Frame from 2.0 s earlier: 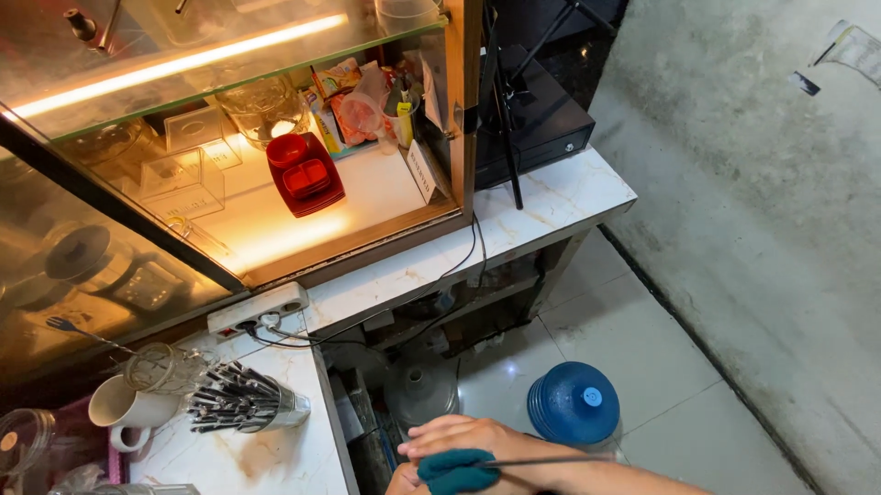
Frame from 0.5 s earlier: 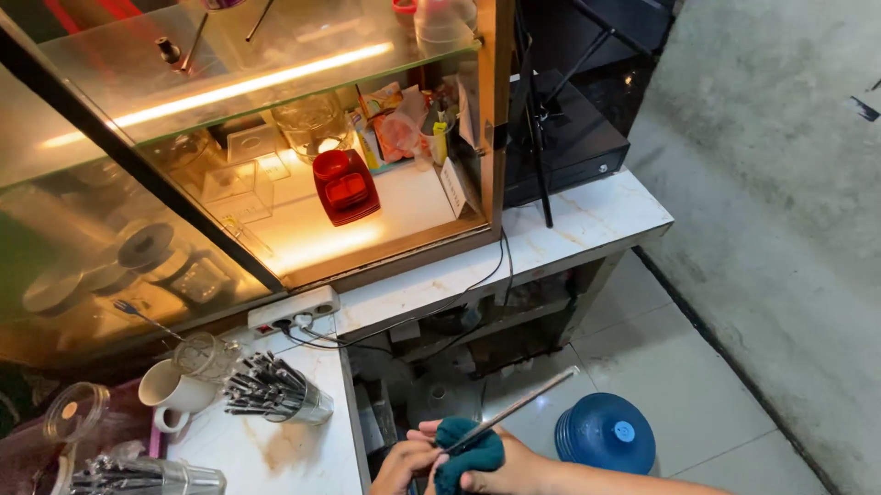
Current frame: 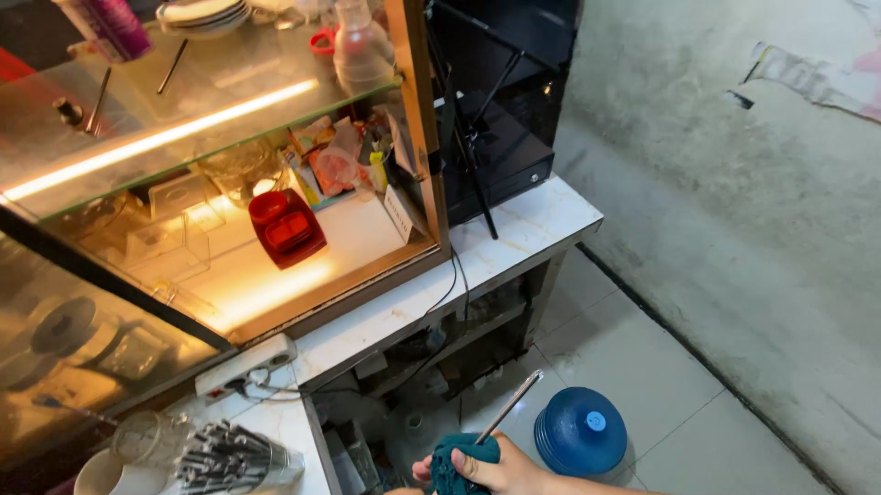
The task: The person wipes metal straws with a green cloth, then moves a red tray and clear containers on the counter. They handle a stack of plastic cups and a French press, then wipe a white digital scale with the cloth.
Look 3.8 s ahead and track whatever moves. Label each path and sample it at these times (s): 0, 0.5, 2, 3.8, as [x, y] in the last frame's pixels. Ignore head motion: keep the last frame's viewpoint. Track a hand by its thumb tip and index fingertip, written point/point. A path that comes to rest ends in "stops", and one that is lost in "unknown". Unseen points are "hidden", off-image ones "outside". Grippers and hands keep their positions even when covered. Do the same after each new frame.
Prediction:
teal green cloth: [463, 465] [482, 452] outside [481, 433]
metal straw: [498, 418] [486, 438] [438, 448] hidden
right hand: [457, 450]/[431, 463] [478, 422]/[455, 426] outside [492, 441]/[494, 436]

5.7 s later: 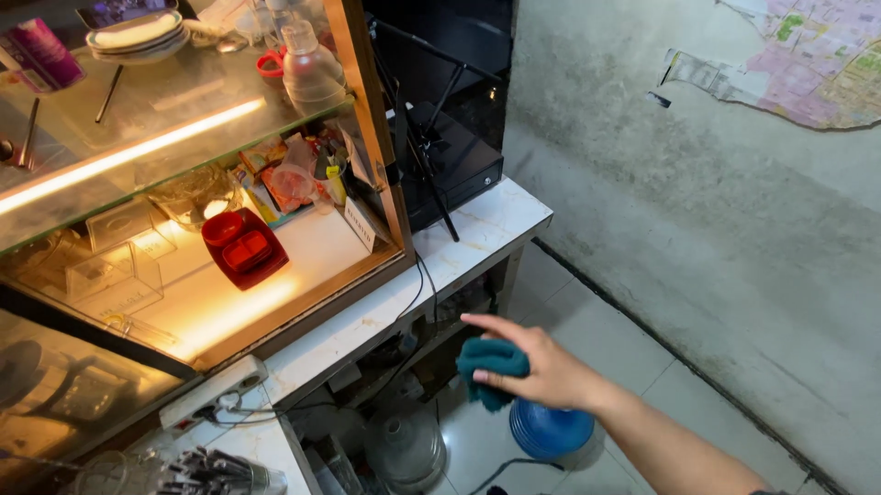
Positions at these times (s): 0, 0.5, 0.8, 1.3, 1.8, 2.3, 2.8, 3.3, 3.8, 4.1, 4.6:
teal green cloth: [491, 368] [460, 453] [465, 463] [454, 452] [426, 485] [434, 478] [440, 452] [420, 461] outside outside [421, 422]
glass of wrapped black straws: [223, 476] [223, 476] [223, 476] [223, 476] [223, 476] [223, 476] [223, 476] outside outside outside outside
glass of wrapped black straws: hidden hidden outside outside outside outside outside outside outside outside [363, 404]
right hand: [473, 391]/[456, 329] [453, 474]/[432, 441] [458, 488]/[434, 458] [448, 471]/[434, 452] outside/[402, 483] [435, 494]/[413, 478] [436, 463]/[414, 444] [406, 458]/[377, 461] outside outside [400, 425]/[401, 408]

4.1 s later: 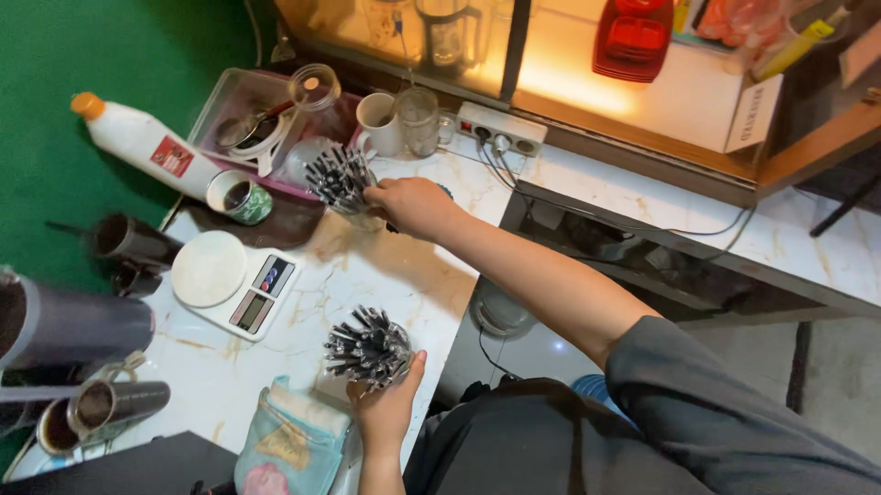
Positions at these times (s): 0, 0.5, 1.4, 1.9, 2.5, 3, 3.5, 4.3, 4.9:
teal green cloth: [438, 197] [633, 324] outside outside [783, 283] [599, 278] [579, 272] [691, 202] [673, 198]
glass of wrapped black straws: [372, 351] [479, 279] outside outside outside stops
glass of wrapped black straws: [347, 187] [614, 260] outside outside outside stops
red tray with small red dishes: [633, 33] [633, 33] [633, 33] [633, 33] [633, 33] [633, 33] [633, 33] [633, 33] [619, 44]
left hand: [425, 358]/[411, 359] [517, 312]/[499, 270] outside outside [804, 310]/[784, 278] [590, 276]/[583, 262] [558, 239]/[563, 234] [599, 79]/[574, 92] [586, 82]/[578, 90]
right hand: [379, 214]/[377, 198] [617, 306]/[631, 298] outside outside [785, 259]/[785, 253] [608, 266]/[616, 251] [590, 285]/[607, 279] [699, 207]/[696, 195] [682, 201]/[674, 192]

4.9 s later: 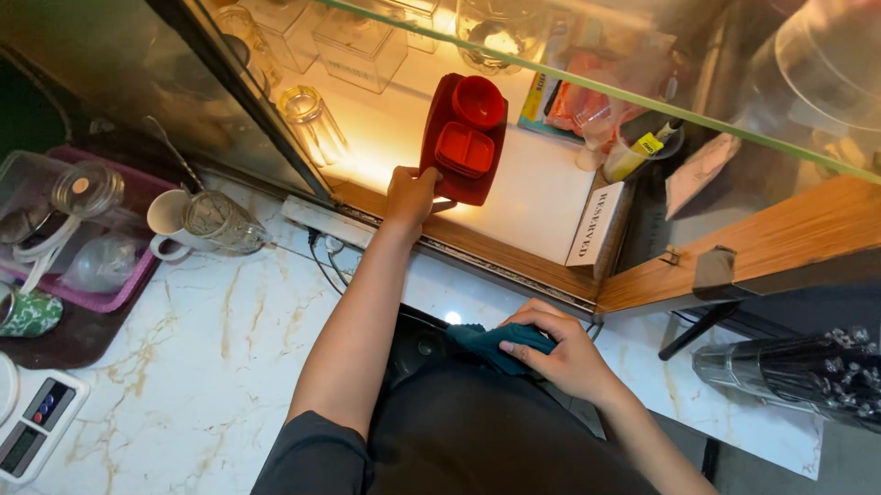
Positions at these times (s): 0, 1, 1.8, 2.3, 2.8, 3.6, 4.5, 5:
teal green cloth: [498, 344] [333, 407] outside [224, 486] [284, 402] [284, 402] outside outside
red tray with small red dishes: [464, 139] [215, 407] outside [119, 410] [190, 321] [182, 304] [188, 313] [188, 313]
left hand: [438, 172]/[436, 176] [219, 460]/[211, 459] outside [193, 431]/[195, 437] [246, 357]/[243, 373] outside outside outside
right hand: [506, 350]/[502, 334] [362, 392]/[360, 379] outside [243, 450]/[202, 404] [295, 375]/[259, 325] [303, 363]/[261, 317] outside outside

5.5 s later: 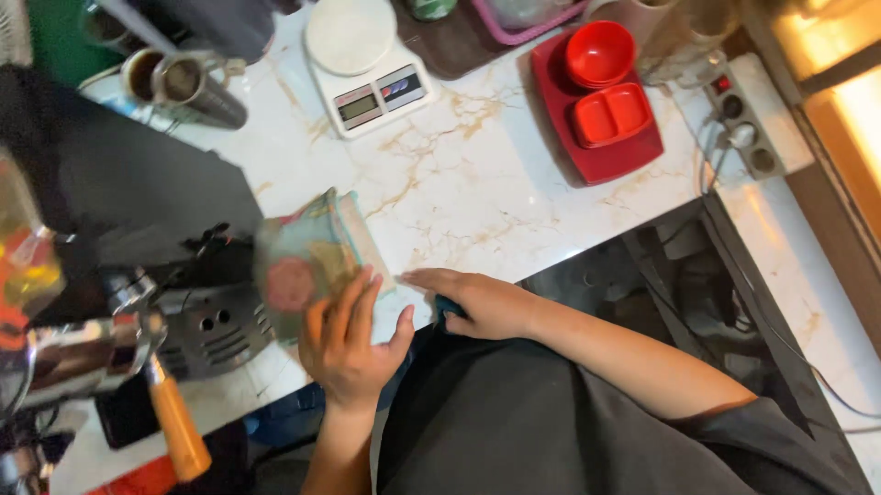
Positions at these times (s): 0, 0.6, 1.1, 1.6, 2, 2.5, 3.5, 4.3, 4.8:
teal green cloth: [447, 307] [648, 252] [636, 221] [617, 228] stops
clear square container: hidden hidden outside outside outside outside outside [566, 246] [468, 236]
clear square lid: hidden hidden hidden outside outside outside outside [849, 349] [794, 279]
clear square lid: hidden hidden hidden hidden hidden outside outside [834, 275] [843, 244]
box covered with a patterned towel: [324, 264] [464, 246] stops
left hand: [409, 304]/[380, 281] [618, 253]/[595, 240] [641, 278]/[652, 236] [804, 302]/[811, 270] [774, 340]/[779, 315] [783, 321]/[790, 299] outside [619, 305]/[584, 220] [517, 285]/[464, 203]
right hand: [453, 325]/[409, 273] [719, 236]/[730, 217] [833, 197]/[866, 176] outside outside outside outside [830, 321]/[845, 220] [791, 269]/[841, 224]

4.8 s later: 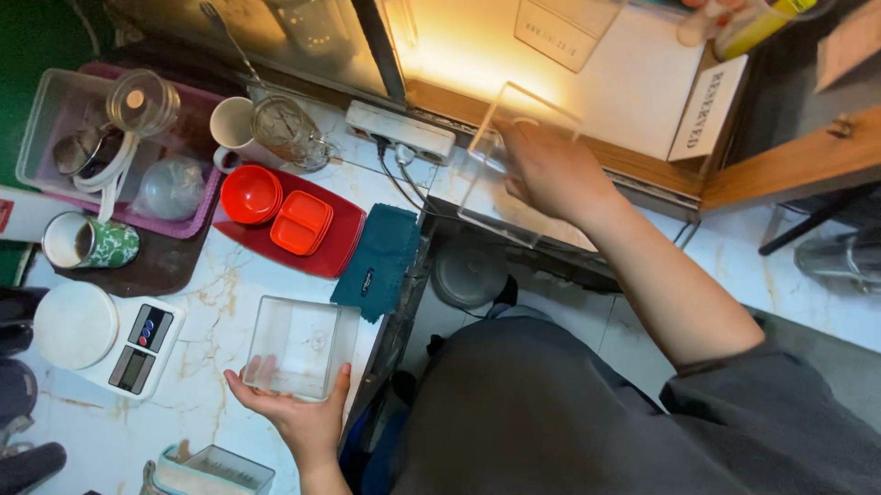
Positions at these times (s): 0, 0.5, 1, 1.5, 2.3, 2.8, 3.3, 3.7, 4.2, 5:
clear square container: [300, 348] [297, 344] [289, 355] [285, 361] [285, 361] [207, 335] [168, 309] [170, 302] [161, 305] [161, 305]
clear square container: [567, 28] [567, 28] [567, 28] [567, 28] [498, 135] [281, 404] [240, 362] [248, 345] [252, 333] [252, 333]
clear square lid: [507, 199] [508, 171] [596, 152] [587, 138] [561, 163] [539, 183] stops
clear square lid: [526, 131] [515, 104] [490, 121] stops
left hand: [348, 370]/[226, 374] [345, 372]/[226, 372] [348, 369]/[229, 357] [506, 292]/[495, 240] [357, 345]/[329, 324] [234, 376]/[232, 373] [233, 339]/[210, 321] [226, 318]/[219, 298] [221, 315]/[215, 295] [359, 324]/[343, 310]
right hand: [508, 184]/[503, 126] [505, 154]/[502, 88] [593, 147]/[594, 67] [578, 134]/[586, 71] [554, 176]/[557, 168] [369, 378]/[344, 380] [321, 341]/[288, 347] [323, 327]/[288, 325] [361, 305]/[337, 271] outside

